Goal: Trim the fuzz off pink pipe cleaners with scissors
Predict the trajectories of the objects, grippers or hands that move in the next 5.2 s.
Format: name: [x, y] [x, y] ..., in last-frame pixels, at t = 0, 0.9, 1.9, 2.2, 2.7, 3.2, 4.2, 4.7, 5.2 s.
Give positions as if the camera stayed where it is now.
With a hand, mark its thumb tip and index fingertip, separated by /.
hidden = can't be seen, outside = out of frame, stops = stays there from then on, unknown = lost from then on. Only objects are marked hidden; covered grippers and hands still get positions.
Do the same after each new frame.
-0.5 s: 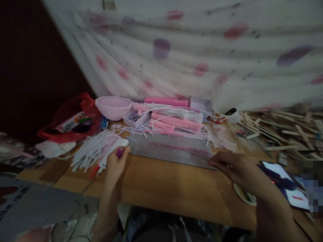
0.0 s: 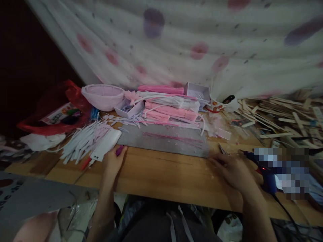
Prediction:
small purple lighter: [120, 151] [139, 148] [145, 148] [146, 134] [161, 134] [156, 132] [147, 110] [168, 98] [147, 90]
thin trimmed pink pipe cleaner: hidden hidden [168, 133] [168, 133] [173, 136] [171, 137] [180, 123] [183, 98] [201, 92]
left hand: [126, 147]/[124, 150] [138, 145]/[142, 154] [153, 145]/[154, 148] [154, 131]/[154, 133] [164, 138]/[162, 137] [159, 135]/[154, 137] [160, 113]/[152, 117] [183, 99]/[174, 106] [159, 88]/[156, 91]
right hand: [210, 160]/[209, 162] [197, 145]/[195, 146] [191, 139]/[190, 141] [187, 141]/[187, 139] [185, 141]/[187, 138] [184, 135]/[185, 129] [198, 132]/[199, 129] [187, 93]/[183, 100] [286, 80]/[273, 87]

